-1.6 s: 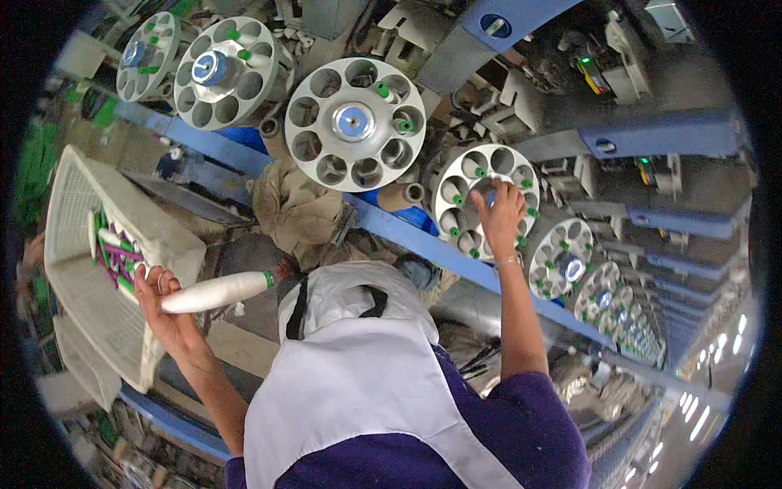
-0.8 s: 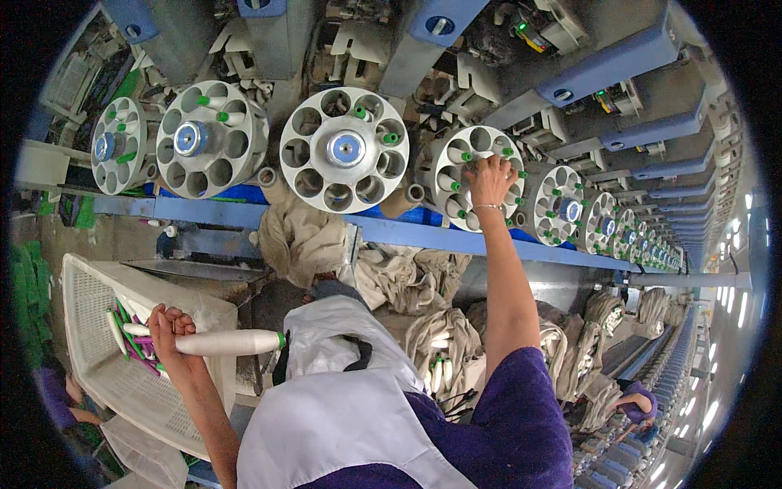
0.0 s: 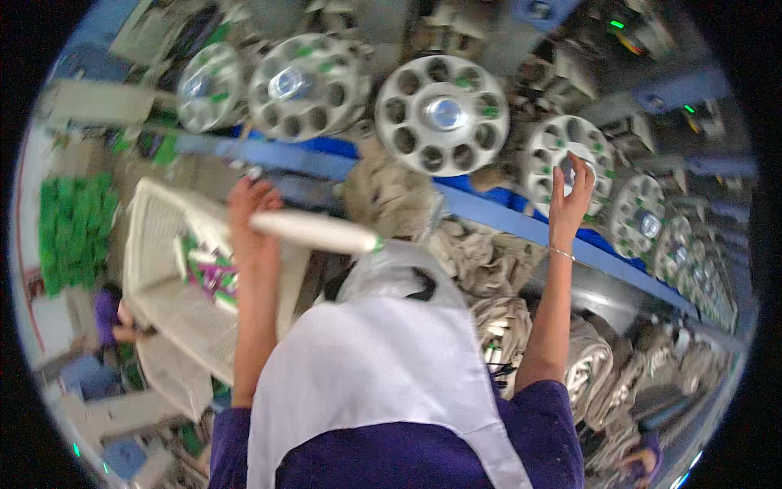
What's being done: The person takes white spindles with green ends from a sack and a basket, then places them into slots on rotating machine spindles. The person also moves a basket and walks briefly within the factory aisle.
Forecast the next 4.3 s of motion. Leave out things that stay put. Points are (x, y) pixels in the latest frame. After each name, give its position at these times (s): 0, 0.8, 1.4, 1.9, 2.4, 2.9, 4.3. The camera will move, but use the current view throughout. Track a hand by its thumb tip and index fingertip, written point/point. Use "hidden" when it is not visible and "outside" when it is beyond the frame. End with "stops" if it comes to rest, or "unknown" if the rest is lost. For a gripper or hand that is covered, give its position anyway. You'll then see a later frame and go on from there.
white yarn bobbin with green ends: (315, 231) (310, 223) (262, 197) (337, 170) (496, 137) hidden (482, 141)
left hand: (241, 188)/(247, 180) (200, 238)/(201, 228) (224, 185)/(236, 188) (334, 165)/(319, 154) (506, 152)/(505, 131) (294, 236)/(287, 220) (202, 234)/(203, 228)
right hand: (559, 169)/(570, 156) (332, 206)/(308, 240) (390, 192)/(393, 209) (468, 154)/(470, 168) (521, 184)/(521, 193) (459, 101)/(462, 96) (340, 217)/(352, 189)

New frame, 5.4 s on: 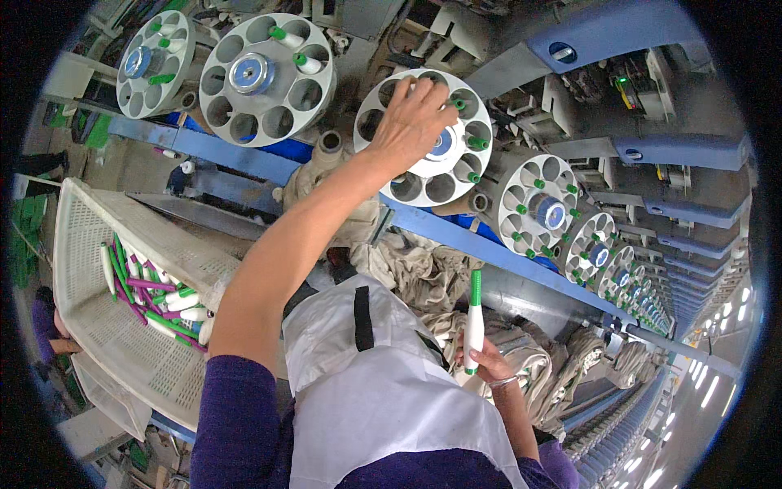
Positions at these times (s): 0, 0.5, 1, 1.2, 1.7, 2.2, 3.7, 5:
half-wound white bobbin on green tube: (474, 323) (487, 198) hidden hidden hidden hidden (439, 195) (439, 195)
white yarn bobbin with green ends: hidden hidden hidden hidden hidden hidden (373, 264) (467, 315)
left hand: (438, 125)/(443, 121) (403, 211)/(407, 188) (187, 317)/(183, 307) (201, 290)/(187, 279) (140, 223)/(120, 220) (152, 268)/(147, 260) (303, 241)/(305, 232) (432, 107)/(423, 106)
right hand: (469, 348)/(463, 334) (469, 194)/(478, 185) (393, 202)/(393, 179) (298, 234)/(291, 216) (225, 301)/(210, 292) (235, 299)/(221, 293) (377, 297)/(376, 267) (474, 307)/(453, 307)

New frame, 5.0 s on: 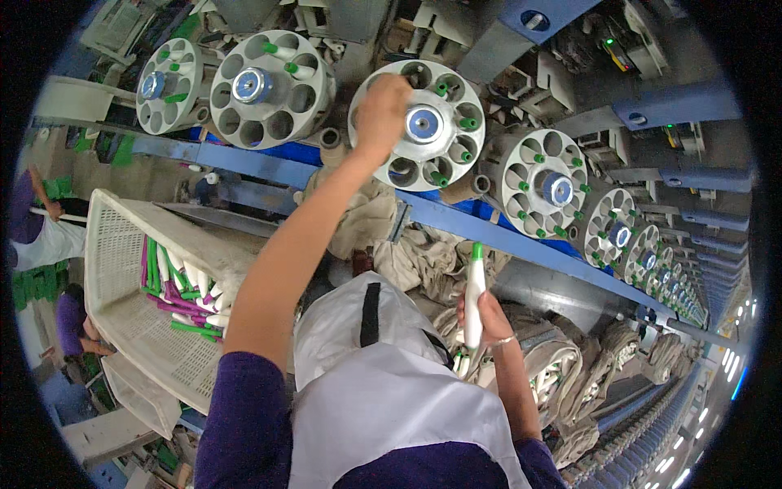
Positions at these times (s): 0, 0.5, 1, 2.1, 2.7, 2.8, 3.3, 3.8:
white yarn bobbin with green ends: (474, 298) (430, 178) (396, 181) stops
beige cloth sack with metal bar: (360, 214) (360, 214) (360, 214) (332, 230) (379, 263) (373, 265) (358, 287) (325, 290)
bunch of white bobbins with purple ends: hidden hidden hidden hidden hidden (205, 307) (235, 277) (199, 301)
left hand: (411, 92)/(404, 93) (345, 253)/(346, 236) (322, 358)/(322, 344) (379, 313)/(383, 288) (498, 313)/(501, 277) (451, 279)/(428, 244) (234, 285)/(220, 267) (212, 328)/(183, 295)
right hand: (481, 290)/(462, 292) (422, 179)/(432, 170) (396, 259)/(410, 250) (413, 295)/(406, 294) (503, 315)/(507, 301) (480, 320)/(482, 304) (419, 301)/(428, 281) (376, 310)/(384, 289)

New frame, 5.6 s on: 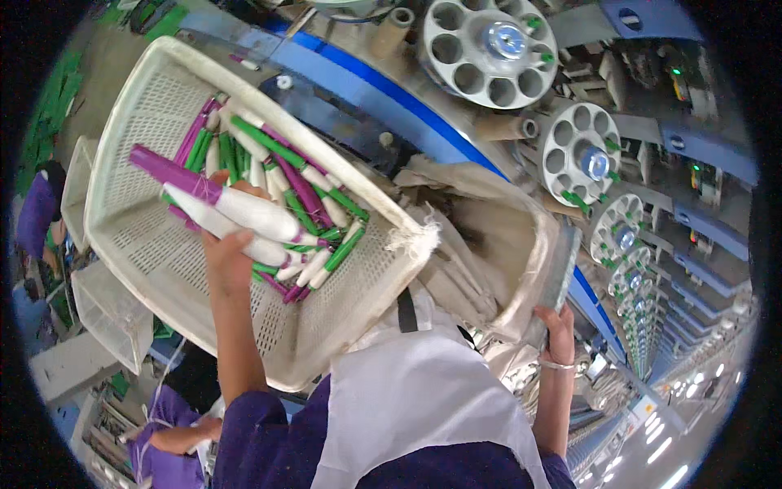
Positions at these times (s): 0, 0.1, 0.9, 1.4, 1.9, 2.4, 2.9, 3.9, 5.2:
beige cloth sack with metal bar: (483, 244) (486, 249) (507, 247) (499, 239) (493, 247) (496, 266) (505, 266) (479, 242) (491, 253)
bunch of white bobbins on purple tubes: (230, 214) (333, 195) hidden hidden hidden hidden hidden hidden hidden
bunch of white bobbins with purple ends: hidden hidden (251, 116) (253, 116) (256, 131) (412, 264) hidden hidden hidden
bunch of white bobbins with purple ends: hidden hidden hidden hidden hidden (287, 255) (287, 255) (265, 252) hidden
left hand: (260, 226)/(245, 184) (391, 248)/(368, 198) (268, 132)/(239, 137) (276, 128)/(256, 135) (280, 130)/(264, 135) (374, 304)/(376, 268) (491, 297)/(486, 290) (285, 271)/(288, 267) (230, 217)/(219, 201)
right hand: (539, 309)/(538, 294) (546, 317)/(544, 300) (574, 324)/(574, 311) (560, 315)/(561, 301) (546, 314)/(547, 298) (540, 305)/(537, 289) (553, 314)/(555, 295) (522, 288)/(520, 269) (546, 303)/(545, 283)

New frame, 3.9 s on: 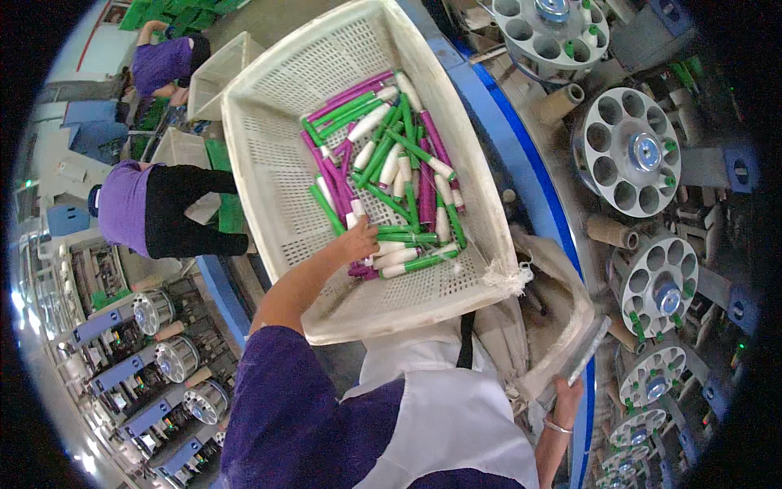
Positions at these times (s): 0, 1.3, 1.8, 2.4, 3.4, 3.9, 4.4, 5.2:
beige cloth sack with metal bar: (544, 318) (545, 337) (541, 313) (541, 335) (532, 333) (536, 333) (523, 339) (532, 336)
white yarn bobbin with purple ends: (369, 122) (369, 122) (361, 136) hidden hidden hidden hidden hidden
white yarn bobbin with purple ends: (395, 258) (395, 258) (395, 258) (395, 258) (401, 259) (515, 337) hidden hidden
white yarn bobbin on purple tube: (390, 165) (390, 165) (390, 165) (390, 165) (390, 165) (390, 165) (390, 165) (469, 327)
left hand: (365, 249)/(370, 247) (351, 173)/(350, 155) (356, 169)/(350, 162) (521, 375)/(527, 365) (394, 275)/(384, 262) (483, 345)/(506, 328) (381, 190)/(374, 183) (413, 345)/(417, 315)
right hand: (556, 377)/(563, 362) (566, 404)/(574, 388) (551, 381)/(559, 364) (559, 391)/(566, 375) (547, 379)/(554, 363) (551, 382)/(558, 368) (537, 397)/(547, 379) (541, 375)/(547, 361)

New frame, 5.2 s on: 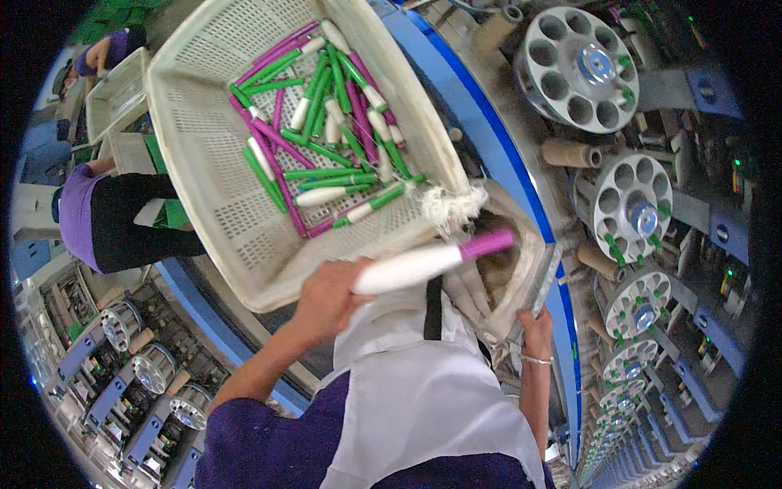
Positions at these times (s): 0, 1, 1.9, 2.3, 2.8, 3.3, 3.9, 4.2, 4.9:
beige cloth sack with metal bar: (501, 269) (478, 288) (491, 228) (508, 221) (508, 221) (483, 202) (470, 218) (476, 220) (496, 197)
left hand: (367, 295)/(364, 259) (405, 281)/(415, 270) (395, 261)/(398, 256) (465, 269)/(457, 277) (260, 212)/(266, 215) (217, 203)/(209, 180) (226, 221)/(223, 200) (266, 202)/(268, 184) (251, 223)/(253, 207)
right hand: (518, 313)/(523, 297) (504, 337)/(501, 318) (541, 251)/(548, 232) (430, 276)/(421, 264) (510, 269)/(514, 253) (478, 207)/(477, 193) (438, 274)/(441, 261) (470, 272)/(482, 263) (540, 226)/(543, 215)

